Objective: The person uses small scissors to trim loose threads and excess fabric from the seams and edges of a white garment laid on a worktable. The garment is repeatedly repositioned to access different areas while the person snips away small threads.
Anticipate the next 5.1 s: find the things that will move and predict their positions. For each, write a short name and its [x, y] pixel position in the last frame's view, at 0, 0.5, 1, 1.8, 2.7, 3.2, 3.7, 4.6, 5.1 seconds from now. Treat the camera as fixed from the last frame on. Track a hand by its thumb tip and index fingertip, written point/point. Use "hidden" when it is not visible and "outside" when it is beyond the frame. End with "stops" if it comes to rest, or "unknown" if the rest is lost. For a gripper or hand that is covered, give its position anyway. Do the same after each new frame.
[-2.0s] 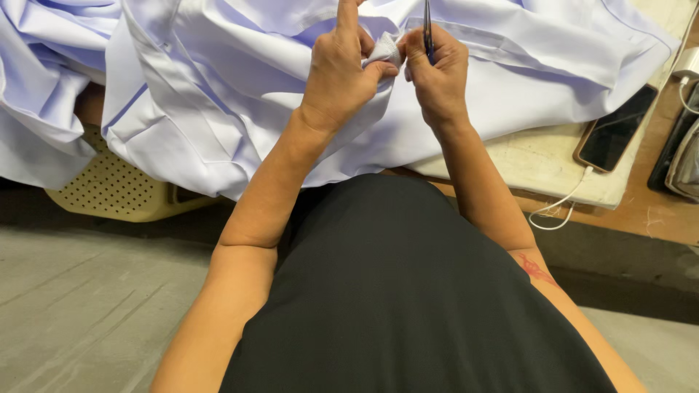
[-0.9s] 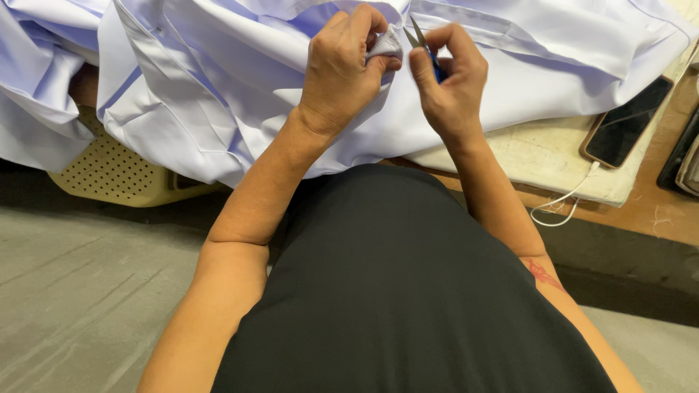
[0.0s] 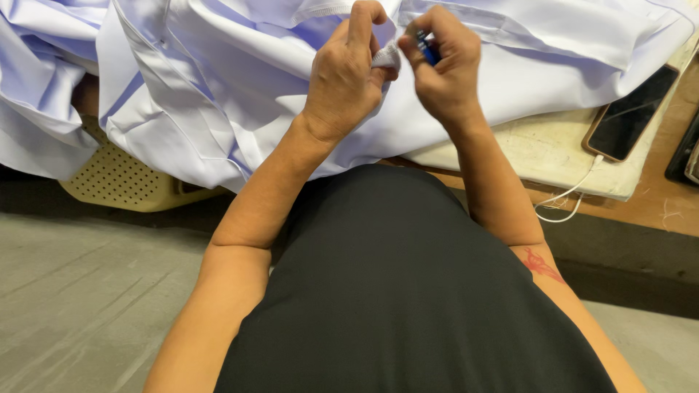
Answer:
white garment: [393, 87] [394, 89] [396, 91] [399, 89] [382, 94] stops
small blue-handled thread scissors: [426, 48] [425, 74] [430, 67] [446, 60] [401, 62] [437, 22] [403, 62] [404, 67] [400, 46]
left hand: [391, 64]/[381, 20] [393, 61]/[378, 18] [394, 63]/[386, 47] [377, 45]/[376, 21] [367, 56]/[367, 48] [363, 54]/[359, 54] [360, 57]/[358, 52] [349, 62]/[353, 67] [351, 60]/[358, 63]
right hand: [399, 34]/[413, 42] [405, 65]/[423, 76] [411, 56]/[429, 66] [416, 42]/[427, 49] [367, 62]/[385, 54] [416, 7]/[400, 17] [375, 51]/[399, 66] [376, 52]/[400, 73] [375, 37]/[382, 48]

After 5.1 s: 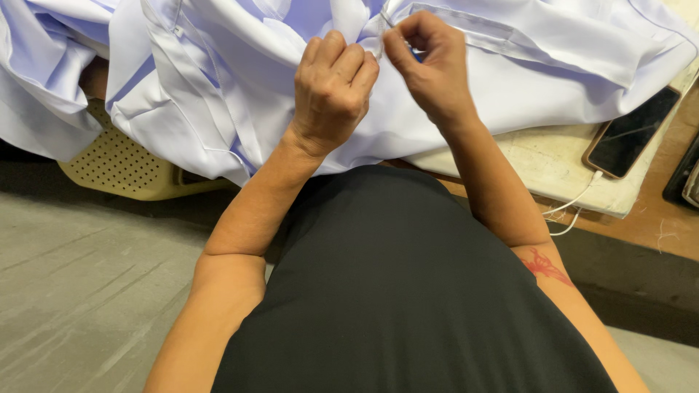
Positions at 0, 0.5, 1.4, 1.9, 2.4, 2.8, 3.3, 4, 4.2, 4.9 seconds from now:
white garment: [391, 92] [388, 89] [375, 93] [382, 93] [371, 96] [370, 97] [364, 87] [358, 74] [368, 73] [393, 59]
small blue-handled thread scissors: [411, 46] [429, 53] [403, 75] [421, 46] [386, 46] [391, 48] [440, 50] [450, 82] [467, 51] [464, 104]
left hand: [362, 57]/[368, 61] [354, 62]/[358, 61] [352, 64]/[359, 59] [352, 62]/[351, 56] [343, 40]/[356, 32] [338, 58]/[352, 36] [309, 74]/[306, 75] unknown
right hand: [387, 36]/[393, 47] [388, 48]/[398, 35] [375, 66]/[395, 79] [391, 37]/[406, 53] [363, 41]/[375, 47] [368, 37]/[379, 48] [408, 45]/[423, 53] [432, 72]/[441, 74] [456, 43]/[463, 34] [424, 83]/[433, 79]

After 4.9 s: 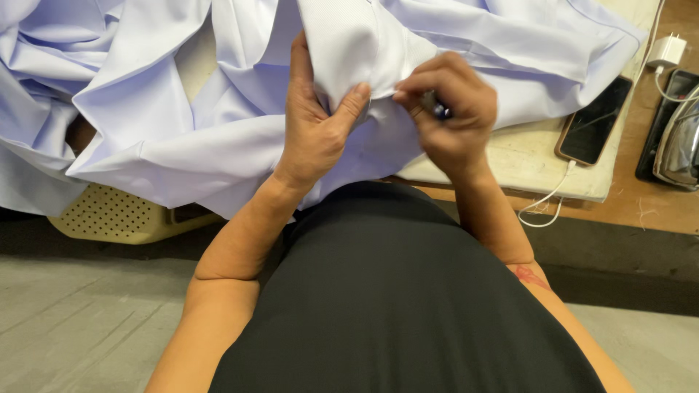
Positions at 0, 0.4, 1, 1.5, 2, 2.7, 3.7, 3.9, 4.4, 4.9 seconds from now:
white garment: [366, 76] [373, 89] [386, 109] [378, 116] [378, 113] [378, 112] [371, 117] [345, 108] [346, 105] [353, 119]
small blue-handled thread scissors: [439, 109] [482, 66] [449, 86] [435, 107] [457, 111] [437, 120] [425, 110] [441, 79] [408, 74] [415, 73]
left hand: [366, 86]/[329, 32] [372, 97]/[315, 42] [395, 84]/[387, 93] [392, 82]/[382, 90] [391, 79]/[381, 90] [393, 77]/[382, 87] [391, 74]/[382, 83] [335, 51]/[320, 50] [296, 77]/[277, 18] [351, 105]/[362, 63]
right hand: [398, 94]/[406, 90] [443, 82]/[442, 88] [415, 87]/[429, 73] [410, 109]/[426, 106] [429, 115]/[440, 109] [411, 124]/[430, 115] [399, 111]/[416, 108] [409, 84]/[422, 76] [386, 69]/[391, 57] [396, 63]/[401, 49]

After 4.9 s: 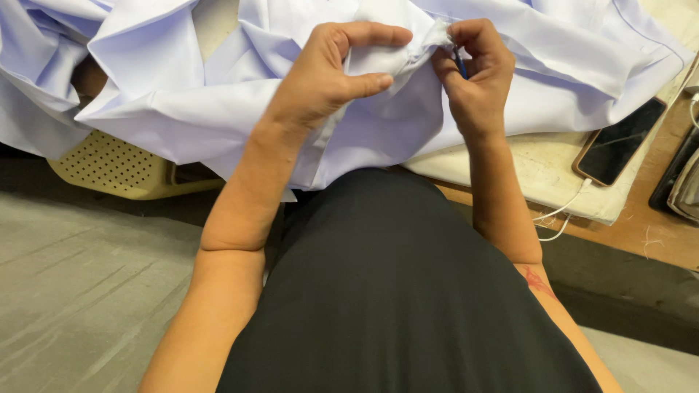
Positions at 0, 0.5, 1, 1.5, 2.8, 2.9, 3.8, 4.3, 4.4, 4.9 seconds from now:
white garment: [388, 98] [394, 95] [394, 96] [399, 96] [409, 93] [409, 93] [399, 89] stops
small blue-handled thread scissors: [460, 62] [460, 80] [454, 76] [454, 72] [456, 72] [457, 73] [476, 19] [465, 56] [548, 16] [455, 54]
left hand: [392, 81]/[414, 38] [406, 69]/[418, 29] [403, 72]/[413, 33] [410, 75]/[424, 33] [410, 71]/[425, 24] [410, 71]/[426, 25] [390, 58]/[414, 18] [394, 55]/[426, 24] [389, 54]/[420, 21] [380, 89]/outside
right hand: [443, 48]/[451, 34] [429, 72]/[453, 55] [432, 69]/[455, 70] [435, 66]/[453, 70] [433, 65]/[451, 70] [435, 64]/[451, 71] [457, 21]/[454, 37] [452, 21]/[450, 40] [500, 5]/[486, 33] [440, 43]/[455, 31]

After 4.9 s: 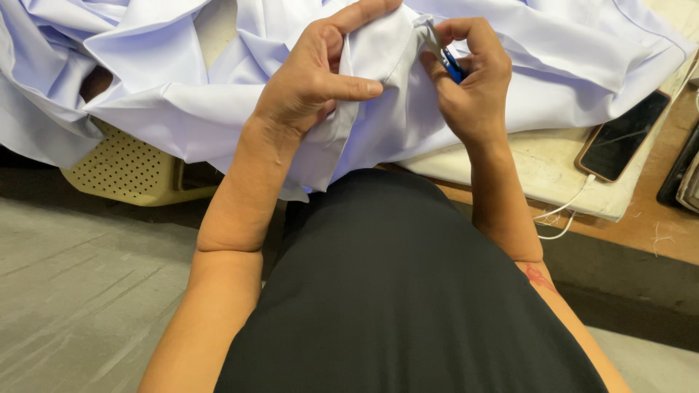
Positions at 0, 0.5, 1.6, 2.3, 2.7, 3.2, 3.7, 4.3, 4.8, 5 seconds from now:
white garment: [393, 93] [396, 94] [390, 96] [393, 92] [384, 80] [370, 78] [370, 82] [383, 87] [391, 65] [397, 55]
small blue-handled thread scissors: [447, 59] [449, 51] [445, 76] [481, 54] [517, 73] [442, 114] [448, 82] [471, 47] [439, 60] [427, 65]
left hand: [374, 94]/[395, 6] [390, 85]/[396, 19] [392, 54]/[403, 62] [392, 53]/[403, 61] [278, 10]/outside [187, 25]/outside [237, 132]/[222, 97] [251, 139]/[228, 94] [237, 122]/[228, 39] [300, 82]/outside
right hand: [432, 48]/[446, 36] [427, 41]/[429, 38] [420, 72]/[449, 77] [459, 55]/[465, 59] [489, 59]/[497, 62] [457, 118]/[454, 107] [433, 71]/[452, 67] [436, 61]/[445, 34] [553, 29]/[580, 4] [585, 9]/outside

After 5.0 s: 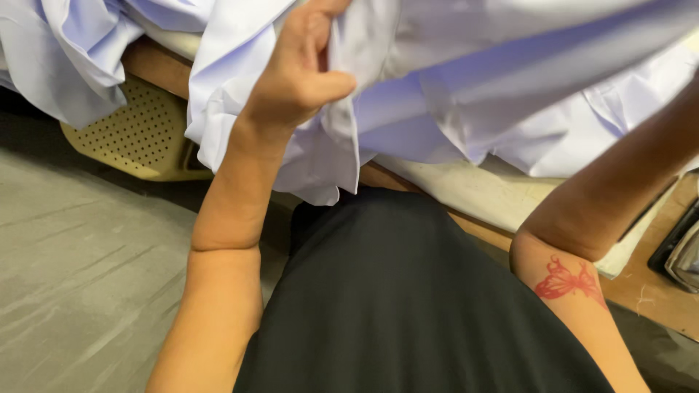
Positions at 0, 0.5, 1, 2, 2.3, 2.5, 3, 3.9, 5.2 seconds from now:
white garment: [437, 71] [414, 66] [423, 82] [448, 88] [447, 82] [448, 80] [456, 70] [444, 74] [393, 58]
small blue-handled thread scissors: [462, 85] [430, 91] [474, 129] [465, 124] [458, 106] [454, 107] [495, 73] [519, 83] [389, 105]
left hand: [339, 80]/outside [322, 86]/[340, 35] [284, 75]/[295, 21] [423, 92]/[426, 71] [425, 98]/[429, 72] [424, 96]/[430, 70] [428, 101]/[434, 69] [341, 88]/[355, 56] [351, 73]/[323, 27]
right hand: [624, 61]/[653, 45] [405, 88]/[430, 64] [479, 132]/[472, 110] [448, 117]/[456, 108] [441, 103]/[456, 103] [440, 101]/[450, 104] [467, 66]/[489, 65] [519, 83]/[514, 68] [373, 97]/[392, 101]

